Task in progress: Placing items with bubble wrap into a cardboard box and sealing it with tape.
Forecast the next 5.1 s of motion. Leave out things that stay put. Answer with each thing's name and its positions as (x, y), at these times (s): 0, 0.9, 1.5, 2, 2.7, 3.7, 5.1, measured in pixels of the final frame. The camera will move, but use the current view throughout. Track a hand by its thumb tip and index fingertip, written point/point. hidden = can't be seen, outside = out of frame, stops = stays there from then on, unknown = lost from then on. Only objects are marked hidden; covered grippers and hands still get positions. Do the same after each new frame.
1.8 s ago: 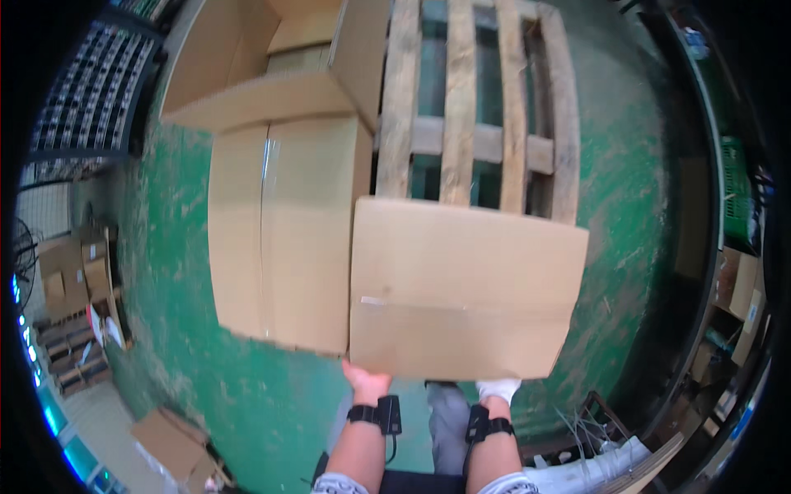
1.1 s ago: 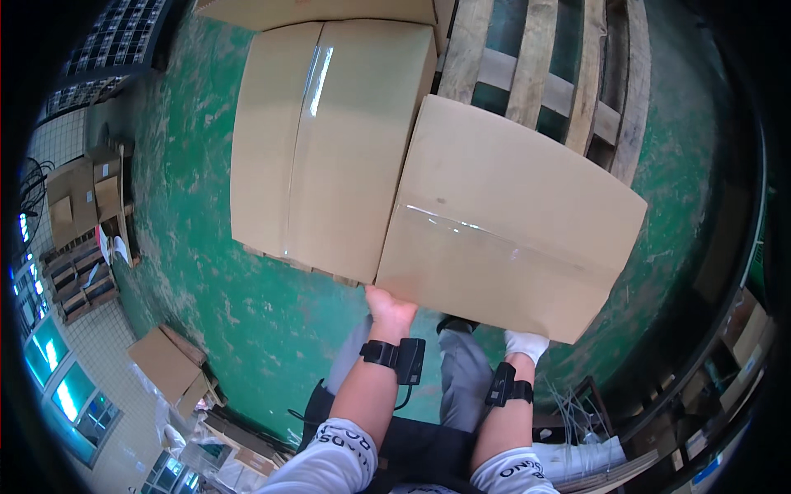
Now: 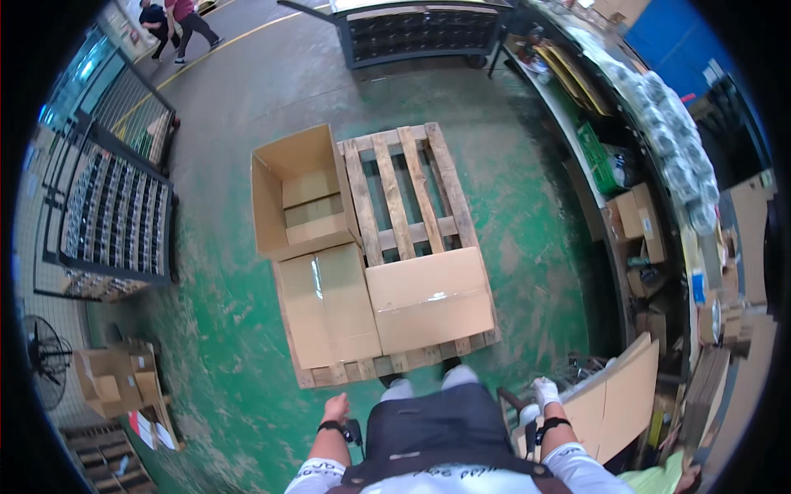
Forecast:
open cardboard box: (304, 195) (301, 197) (414, 129) (552, 377) (630, 438) (598, 443) (598, 443)
left hand: (340, 387)/(346, 394) (345, 235)/(339, 241) (472, 167)/(463, 183) (691, 312)/(696, 319) (683, 377)/(682, 386) (755, 329)/(751, 327) (747, 311)/(745, 307)
right hand: (535, 380)/(533, 383) (587, 227)/(585, 233) (518, 107)/(515, 104) (513, 239)/(506, 257) (566, 405)/(559, 403) (703, 399)/(706, 408) (707, 415)/(705, 416)

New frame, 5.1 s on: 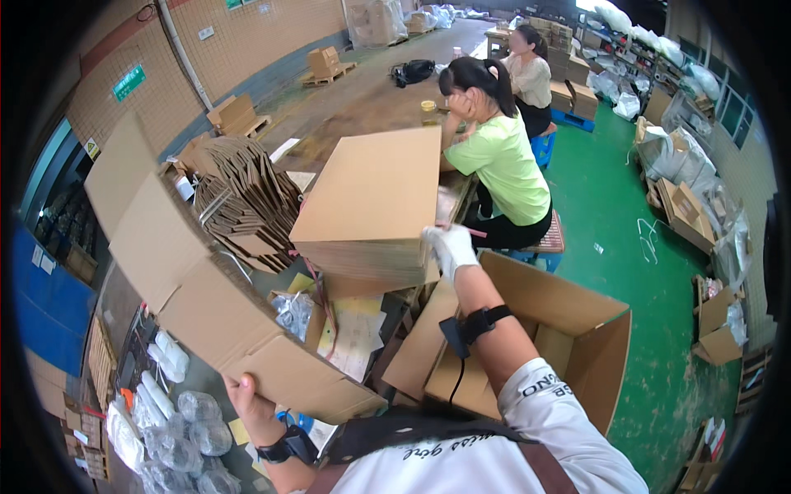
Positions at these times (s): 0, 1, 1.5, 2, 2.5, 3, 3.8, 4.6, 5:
cardboard grid divider: (210, 290) (287, 240) (312, 238) (301, 199) (285, 195) (285, 195) (473, 270) (651, 303) (574, 321)
flat cardboard sheet: (371, 185) (397, 243) (408, 232) (406, 205) (386, 183) (588, 353) (601, 361) stops
left hand: (244, 379)/(228, 345) (291, 312)/(283, 286) (293, 279)/(297, 251) (264, 260)/(271, 228) (252, 230)/(261, 207) (268, 312)/(274, 275) (446, 343)/(429, 284) (570, 401)/(588, 377) (568, 379)/(564, 306)
right hand: (424, 229)/(428, 232) (503, 238)/(505, 232) (494, 233)/(507, 233) (496, 253)/(498, 249) (442, 224)/(461, 215) (692, 355)/(694, 335) (546, 438)/(566, 388) (602, 356)/(628, 302) (552, 397)/(576, 324)

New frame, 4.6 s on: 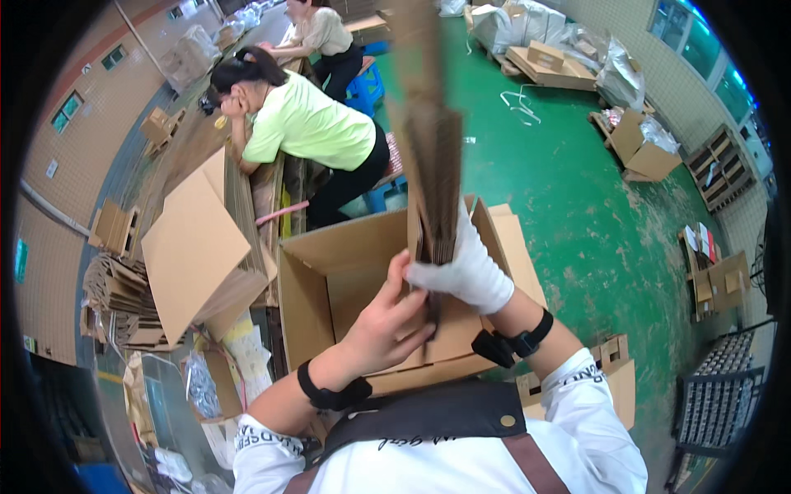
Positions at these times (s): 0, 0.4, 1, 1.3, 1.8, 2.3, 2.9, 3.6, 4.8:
cardboard grid divider: (430, 173) (357, 246) (396, 302) (399, 305) (380, 322) stops
bubble-wrapped round item: hidden hidden hidden hidden hidden outside outside (238, 432) (340, 299)
bubble-wrapped round item: outside outside outside outside outside outside outside (315, 267) (327, 276)
left hand: (429, 328)/(427, 295) (407, 306)/(364, 231) (347, 339)/(332, 357) (369, 351)/(363, 309) (381, 358)/(378, 333) outside outside (250, 463)/(235, 438) (342, 312)/(344, 308)
right hand: (409, 269)/(431, 185) (407, 331)/(402, 239) (456, 253)/(456, 224) (425, 331)/(393, 286) (435, 323)/(414, 292) (367, 338)/(361, 299) outside (313, 259)/(315, 253) (426, 373)/(416, 360)

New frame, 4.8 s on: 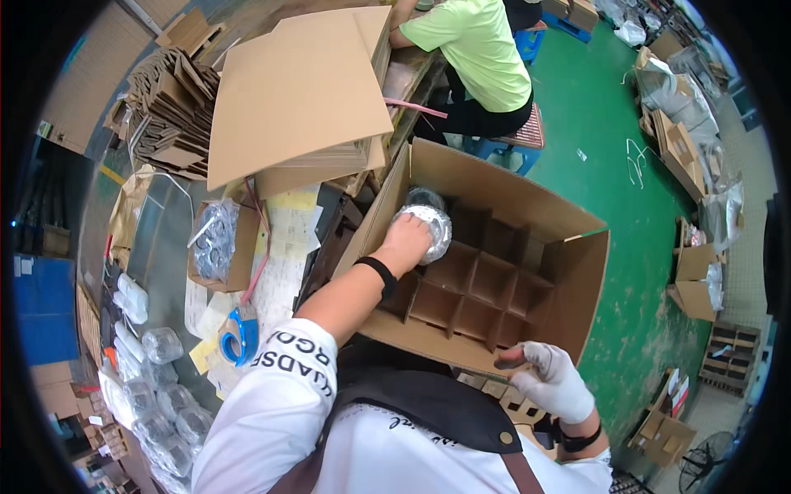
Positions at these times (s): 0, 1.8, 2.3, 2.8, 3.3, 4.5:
bubble-wrapped round item: (423, 232) hidden hidden hidden hidden (394, 254)
bubble-wrapped round item: hidden (221, 442) (222, 445) (246, 492) (206, 442) hidden
bubble-wrapped round item: (195, 419) (195, 419) (195, 419) (194, 419) (252, 364) (458, 237)
left hand: (417, 246)/(421, 242) (245, 454)/(229, 446) (241, 456)/(232, 451) (267, 482)/(260, 485) (222, 451)/(208, 435) (415, 298)/(415, 279)
right hand: (510, 381)/(504, 362) (731, 338)/(740, 306) (420, 366)/(428, 356) (201, 427)/(199, 422) (263, 386)/(272, 334) (404, 265)/(408, 250)

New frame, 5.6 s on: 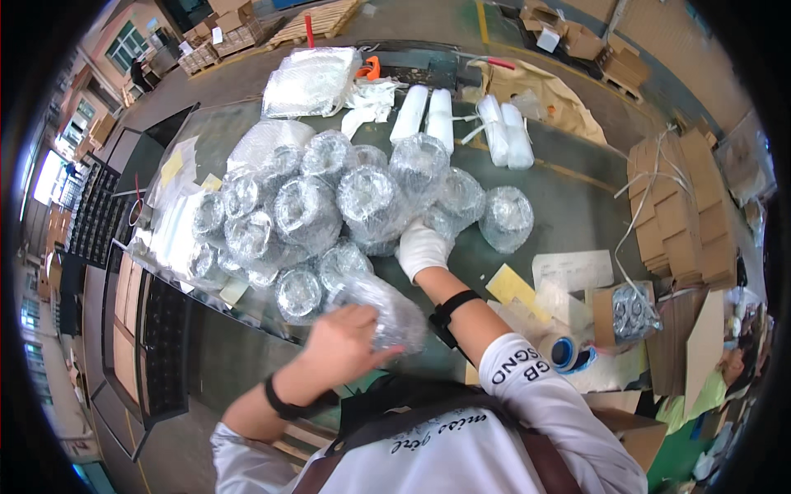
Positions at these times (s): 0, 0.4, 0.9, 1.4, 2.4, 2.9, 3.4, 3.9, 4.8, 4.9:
bubble-wrapped round item: (377, 315) (393, 318) (511, 345) (583, 453) (571, 456) hidden hidden hidden (572, 462) (572, 462)
bubble-wrapped round item: (426, 228) (554, 336) (603, 456) (590, 454) stops
bubble-wrapped round item: (371, 201) hidden hidden hidden hidden (354, 204) (419, 239) (382, 336) (610, 415) (626, 428)
bubble-wrapped round item: (506, 219) (506, 219) (506, 219) (506, 219) (506, 219) (506, 219) (506, 219) (508, 214) (634, 489) (616, 489)
left hand: (396, 351)/(371, 331) (382, 353)/(400, 323) (528, 375)/(523, 350) (579, 464)/(582, 457) (641, 437)/(643, 432) (372, 231)/(359, 198) (399, 275)/(400, 252) (392, 365)/(372, 350) (606, 428)/(610, 409) (622, 441)/(629, 423)
right hand: (400, 245)/(413, 234) (562, 351)/(562, 338) (603, 451)/(604, 453) outside (569, 475)/(565, 471) outside (552, 281)/(556, 253) (527, 213)/(519, 198) (636, 493)/(642, 490) (616, 490)/outside

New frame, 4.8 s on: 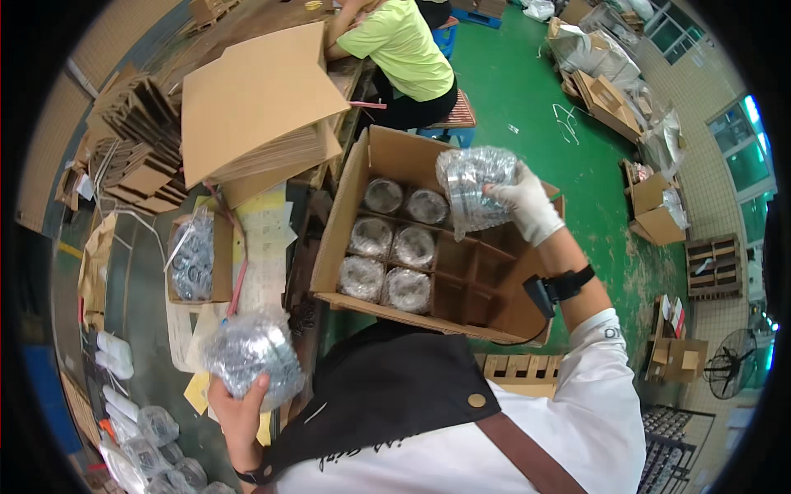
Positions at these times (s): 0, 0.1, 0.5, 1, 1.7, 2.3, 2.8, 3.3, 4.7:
bubble-wrapped round item: (253, 356) (268, 328) (400, 257) (453, 271) hidden hidden (440, 258) stops
bubble-wrapped round item: (477, 188) (482, 203) (471, 219) stops
bubble-wrapped round item: (144, 466) (144, 466) (144, 466) (144, 466) (144, 466) (148, 460) (148, 472) (210, 396) (494, 272)
bubble-wrapped round item: (157, 426) (157, 426) (157, 426) (157, 426) (157, 426) (155, 431) (172, 412) (508, 218) (498, 231)
left hand: (261, 374)/(244, 358) (277, 350)/(257, 330) (397, 290)/(383, 262) (450, 286)/(450, 281) (171, 350)/(162, 338) (163, 472)/(149, 462) (152, 470)/(144, 467) (210, 421)/(201, 384) (491, 299)/(499, 292)
right hand: (484, 185)/(493, 157) (483, 205)/(504, 177) (450, 226)/(459, 217) (633, 353)/(632, 340) (332, 334)/(322, 316) (149, 415)/(151, 415) (179, 419)/(180, 404) (508, 233)/(522, 225) (644, 330)/(641, 325)

